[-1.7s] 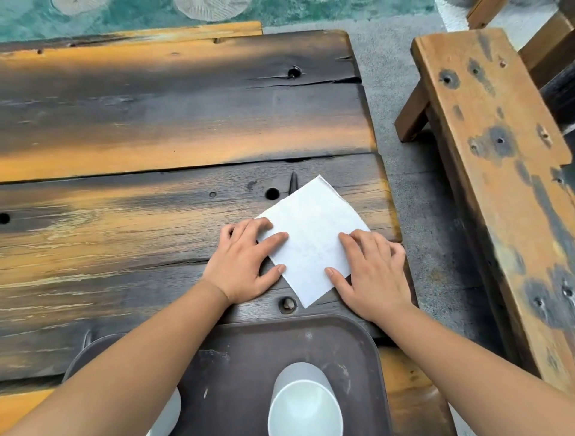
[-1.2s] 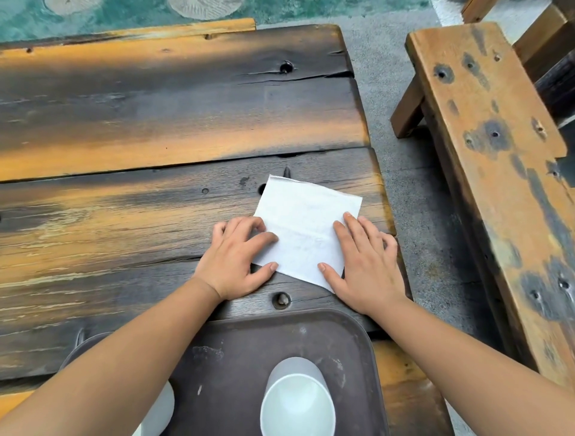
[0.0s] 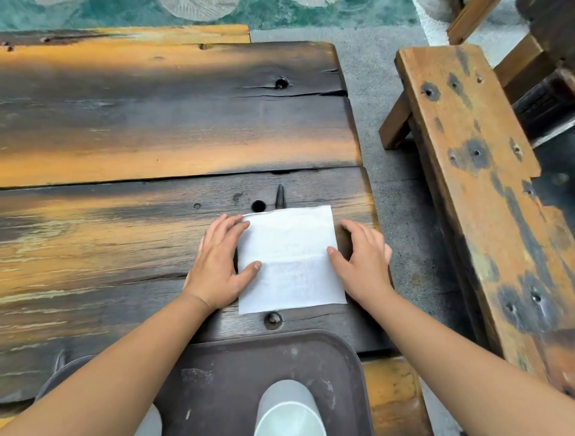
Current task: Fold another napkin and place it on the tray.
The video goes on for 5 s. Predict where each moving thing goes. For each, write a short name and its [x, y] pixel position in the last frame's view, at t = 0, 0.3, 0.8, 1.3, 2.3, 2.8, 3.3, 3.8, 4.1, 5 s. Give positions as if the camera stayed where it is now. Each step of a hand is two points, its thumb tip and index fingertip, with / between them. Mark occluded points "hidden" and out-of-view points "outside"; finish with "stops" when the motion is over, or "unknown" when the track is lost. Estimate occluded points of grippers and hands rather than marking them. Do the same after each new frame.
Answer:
white paper napkin: [290, 259] [289, 259] [293, 255] [297, 279] [298, 278] [299, 296] [303, 368] outside outside outside
left hand: [258, 260]/[247, 224] [250, 223]/[236, 199] [243, 214]/[242, 215] [245, 270]/[247, 268] [249, 269]/[254, 264] [263, 281]/[257, 277] [227, 352]/[218, 367] outside outside outside
right hand: [329, 247]/[339, 222] [314, 212]/[316, 195] [321, 207]/[320, 204] [338, 249]/[335, 245] [331, 255]/[325, 241] [335, 283]/[335, 278] [355, 355]/[375, 363] outside outside outside

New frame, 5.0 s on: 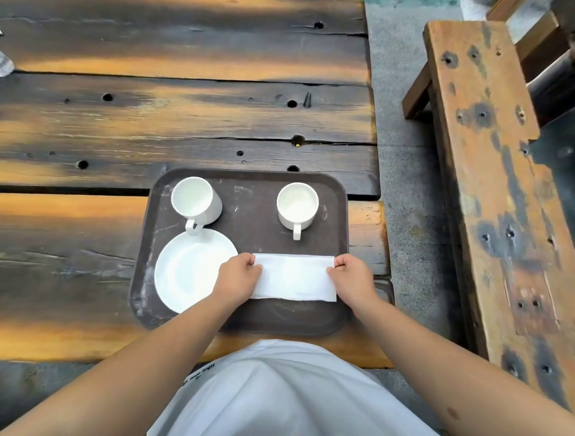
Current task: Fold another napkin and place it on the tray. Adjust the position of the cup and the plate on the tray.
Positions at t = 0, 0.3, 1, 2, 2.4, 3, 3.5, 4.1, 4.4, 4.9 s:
left hand: [256, 265]/[251, 273] [251, 264]/[251, 269] [253, 264]/[245, 247] [263, 307]/[275, 288] [262, 317]/[267, 288] [219, 327]/[218, 291] [176, 313]/[172, 276] [175, 251]/[165, 216] [186, 219]/[170, 181] [196, 216]/[187, 179]
right hand: [331, 271]/[332, 272] [335, 268]/[332, 270] [333, 268]/[339, 254] [317, 314]/[313, 282] [311, 317]/[310, 280] [270, 324]/[270, 286] [229, 316]/[233, 275] [207, 263]/[220, 226] [194, 221]/[217, 183] [200, 215]/[208, 180]

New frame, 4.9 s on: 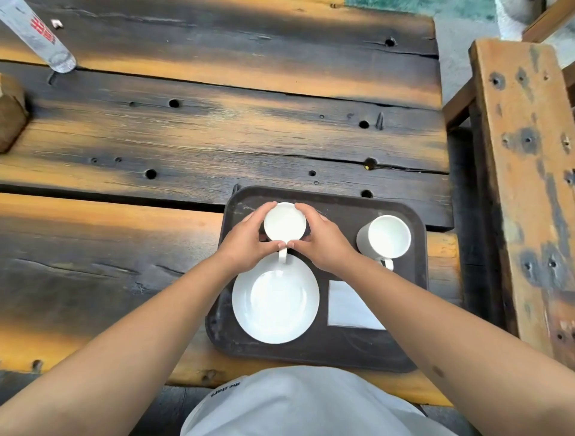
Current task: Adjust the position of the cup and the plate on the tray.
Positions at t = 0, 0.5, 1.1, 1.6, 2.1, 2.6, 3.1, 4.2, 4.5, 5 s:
white cup with handle: [285, 225] [299, 228] stops
white cup with handle: [385, 238] [385, 238] [385, 238] [386, 238] [383, 237] [373, 234] stops
left hand: [286, 244]/[276, 203] [300, 247]/[292, 206] [306, 242]/[288, 197] [386, 257]/[375, 211] [385, 256]/[380, 214] [373, 254]/[367, 213] [372, 254]/[367, 212] [257, 296]/[245, 270] [250, 300]/[233, 269] [237, 303]/[249, 274]
right hand: [288, 242]/[295, 205] [303, 246]/[310, 208] [313, 248]/[327, 204] [393, 253]/[407, 214] [391, 255]/[403, 213] [380, 251]/[389, 213] [380, 251]/[390, 212] [319, 300]/[321, 276] [316, 295]/[317, 281] [332, 296]/[326, 295]

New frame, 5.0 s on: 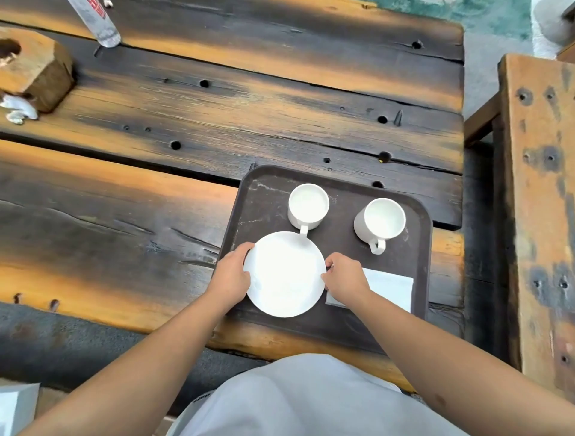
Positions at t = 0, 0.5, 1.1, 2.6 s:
round white plate: [285, 274] [295, 272] stops
left hand: [242, 271]/[256, 246] [254, 266]/[269, 243] [276, 264]/[269, 236] [342, 313]/[360, 290]
right hand: [333, 275]/[327, 273] [339, 272]/[337, 270] [351, 281]/[350, 273] [374, 327]/[372, 294]

